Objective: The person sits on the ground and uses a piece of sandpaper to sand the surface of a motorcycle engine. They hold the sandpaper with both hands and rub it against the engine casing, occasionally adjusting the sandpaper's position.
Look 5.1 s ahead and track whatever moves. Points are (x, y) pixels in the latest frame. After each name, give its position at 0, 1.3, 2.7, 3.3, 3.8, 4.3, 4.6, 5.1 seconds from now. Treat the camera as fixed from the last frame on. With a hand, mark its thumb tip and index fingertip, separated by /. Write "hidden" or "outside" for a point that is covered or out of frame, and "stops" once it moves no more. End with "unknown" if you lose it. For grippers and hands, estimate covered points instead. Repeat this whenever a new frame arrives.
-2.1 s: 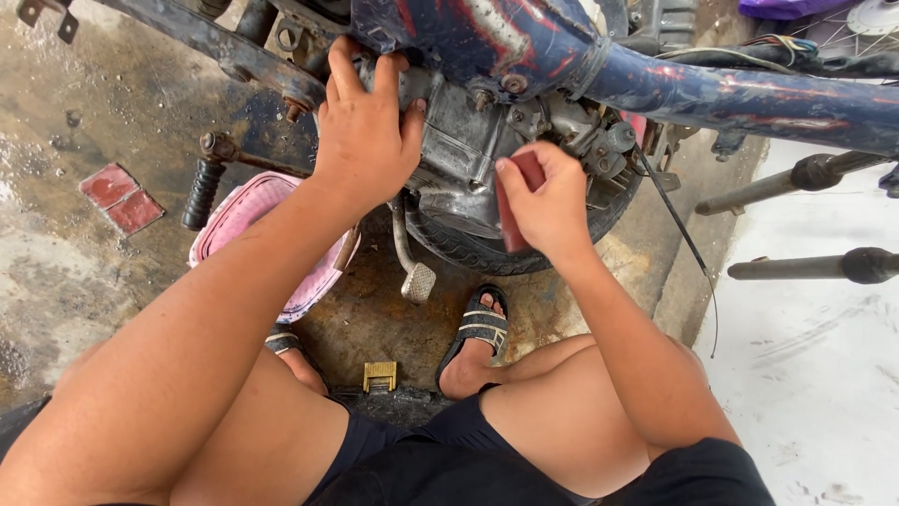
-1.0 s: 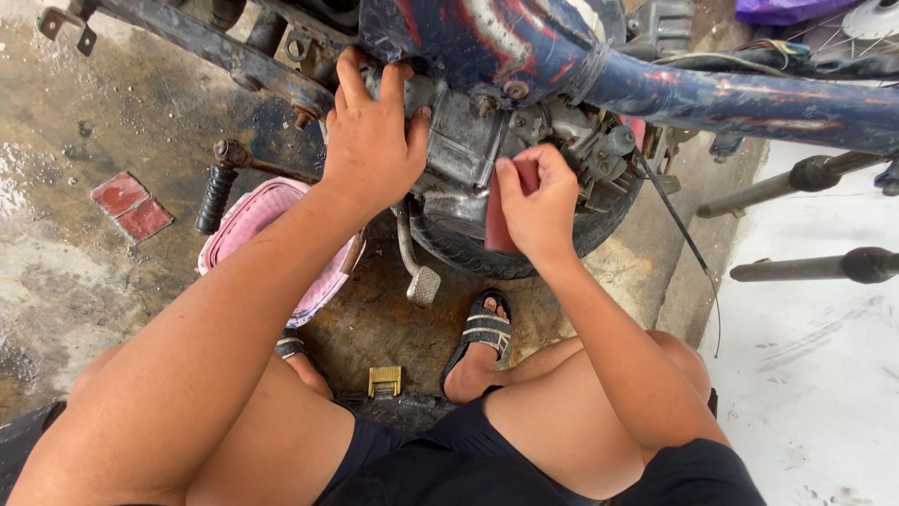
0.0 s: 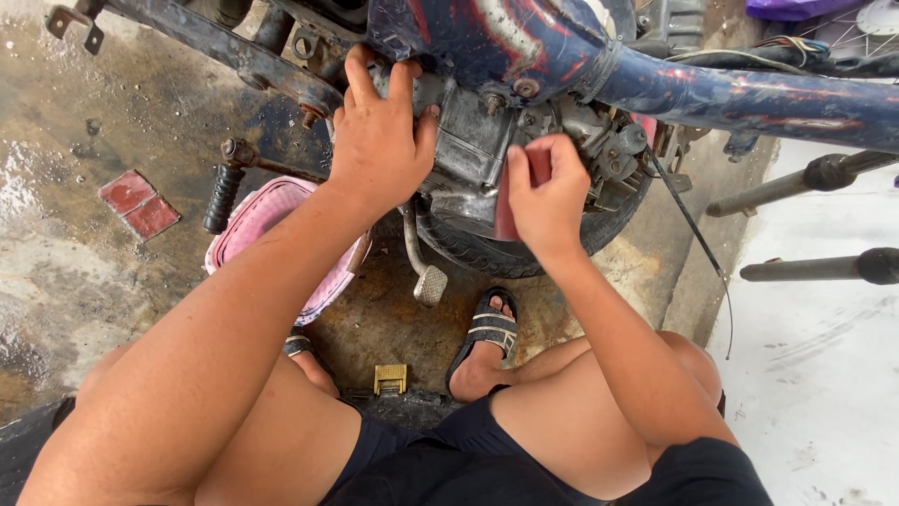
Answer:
reddish-brown sandpaper: (511, 191) (509, 183) (511, 187) (506, 196) (511, 184) (533, 207) (520, 207) (533, 180)
left hand: (429, 110)/(414, 73) (430, 106)/(412, 69) (427, 106)/(410, 71) (471, 158)/(408, 76) (477, 157)/(411, 67) (472, 154)/(411, 69) stops
right hand: (514, 148)/(523, 158) (519, 137)/(526, 146) (516, 143)/(522, 155) (511, 151)/(519, 161) (517, 142)/(525, 150) (533, 163)/(534, 178) (517, 176)/(523, 179) (517, 164)/(513, 165)

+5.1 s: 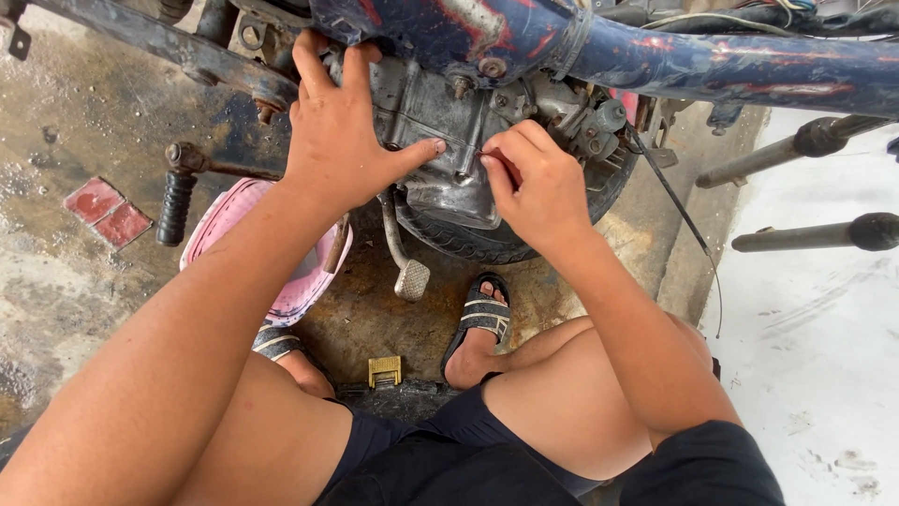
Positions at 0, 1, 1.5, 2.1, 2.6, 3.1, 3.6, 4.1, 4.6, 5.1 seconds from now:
reddish-brown sandpaper: (508, 170) (509, 187) (508, 185) (509, 189) (511, 187) (496, 180) (480, 172) (473, 170) (440, 299) (457, 263)
left hand: (440, 142)/(372, 62) (443, 144)/(371, 58) (444, 146)/(374, 59) (441, 143)/(369, 55) (442, 145)/(372, 58) (440, 144)/(369, 61) (437, 143)/(368, 63) (430, 150)/(372, 68) (434, 283)/(438, 281) (446, 256)/(450, 252)
right hand: (491, 154)/(487, 156) (481, 156)/(491, 174) (482, 155)/(503, 175) (485, 157)/(506, 178) (489, 156)/(517, 177) (509, 140)/(510, 139) (437, 221)/(472, 163) (471, 191)/(479, 155) (432, 295)/(427, 280) (445, 295)/(460, 257)

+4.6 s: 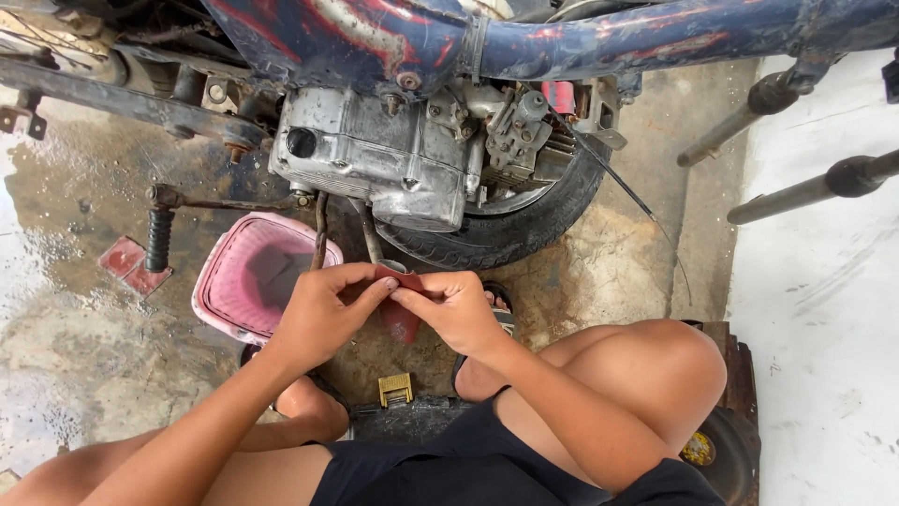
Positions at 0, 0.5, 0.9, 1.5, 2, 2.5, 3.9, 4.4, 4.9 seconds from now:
reddish-brown sandpaper: (400, 298) (411, 262) (446, 213) (473, 167) (473, 165) (472, 172) (472, 145) stops
left hand: (389, 282)/(396, 281) (401, 258)/(405, 253) (433, 217)/(447, 239) (447, 226)/(452, 208) (452, 231)/(460, 183) (455, 182)/(450, 182) (464, 180)/(469, 162) (467, 186)/(469, 170) (467, 184)/(471, 172)
right hand: (394, 295)/(388, 283) (400, 292)/(409, 254) (462, 259)/(448, 219) (454, 208)/(469, 161) (464, 189)/(478, 153) (466, 226)/(488, 164) (450, 228)/(480, 153) (434, 241)/(481, 157) (428, 237)/(484, 154)

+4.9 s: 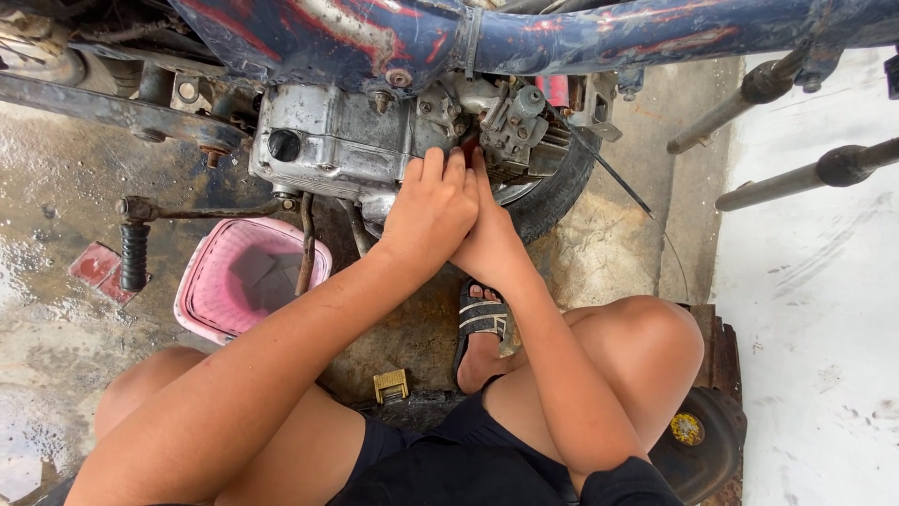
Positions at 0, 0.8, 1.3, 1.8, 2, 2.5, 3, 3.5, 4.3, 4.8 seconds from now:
reddish-brown sandpaper: (468, 146) (474, 143) (471, 140) (471, 141) (469, 160) (469, 158) (473, 151) (472, 143) (478, 165) (479, 183)
left hand: (460, 181)/(464, 167) (467, 179)/(463, 179) (462, 169)/(460, 173) (465, 174)/(466, 172) (467, 197)/(468, 188) (468, 191)/(472, 179) (466, 185)/(471, 172) (466, 177)/(466, 174) (480, 227)/(489, 189) (473, 172)/(470, 147)
right hand: (421, 238)/(477, 149) (431, 235)/(478, 152) (422, 224)/(471, 142) (423, 236)/(478, 142) (422, 268)/(474, 169) (417, 248)/(473, 155) (424, 245)/(481, 155) (433, 235)/(484, 159) (488, 183)/(480, 169) (470, 191)/(483, 166)

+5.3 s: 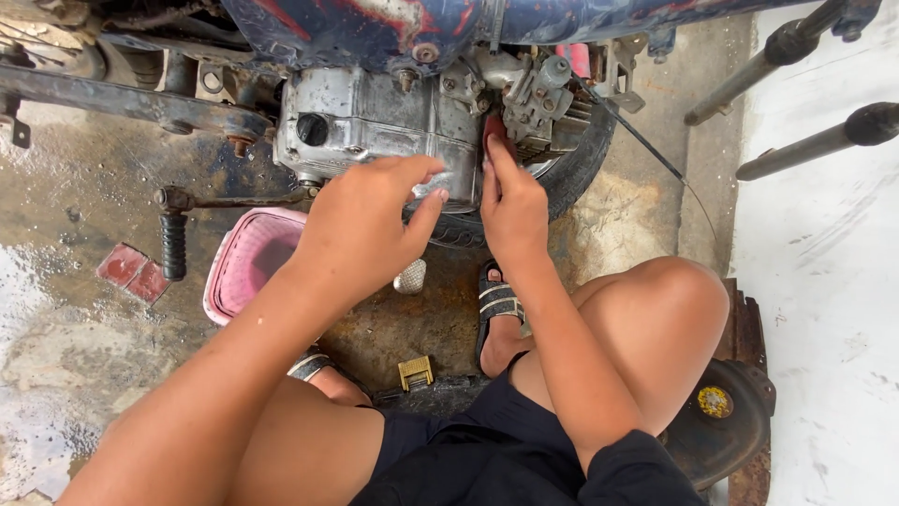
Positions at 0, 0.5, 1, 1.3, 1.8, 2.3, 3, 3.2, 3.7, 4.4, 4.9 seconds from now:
reddish-brown sandpaper: (493, 138) (494, 134) (492, 138) (499, 153) (509, 183) (497, 133) (494, 132) (499, 138) (505, 162) (505, 146) (502, 155)
left hand: (433, 194)/(439, 169) (437, 209)/(438, 180) (427, 183)/(425, 166) (428, 152)/(426, 141) (439, 123)/(429, 124) stops
right hand: (491, 165)/(489, 140) (483, 168)/(485, 135) (488, 158)/(492, 121) (494, 171)/(498, 149) (509, 197)/(511, 171) (502, 169)/(501, 139) (504, 170)/(495, 138) (504, 169)/(497, 135) (497, 180)/(516, 163) (500, 159)/(501, 167) (497, 176)/(500, 189)

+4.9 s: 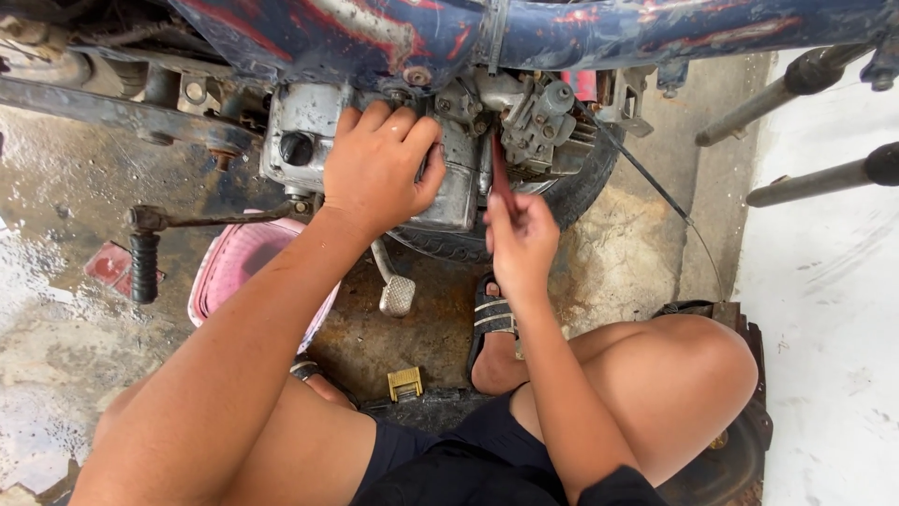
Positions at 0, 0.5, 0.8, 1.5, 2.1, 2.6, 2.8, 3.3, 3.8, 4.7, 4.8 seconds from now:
reddish-brown sandpaper: (500, 177) (499, 177) (498, 178) (496, 148) (491, 178) (491, 177) (485, 159) (489, 164) (488, 162) (515, 202) (502, 194)
right hand: (494, 200)/(496, 212) (494, 200)/(494, 213) (493, 202)/(491, 214) (502, 153)/(509, 182) (490, 197)/(489, 198) (489, 198)/(502, 159) (486, 181)/(493, 145) (484, 183)/(494, 151) (486, 177)/(491, 150) (526, 224)/(524, 191) (513, 222)/(508, 185)

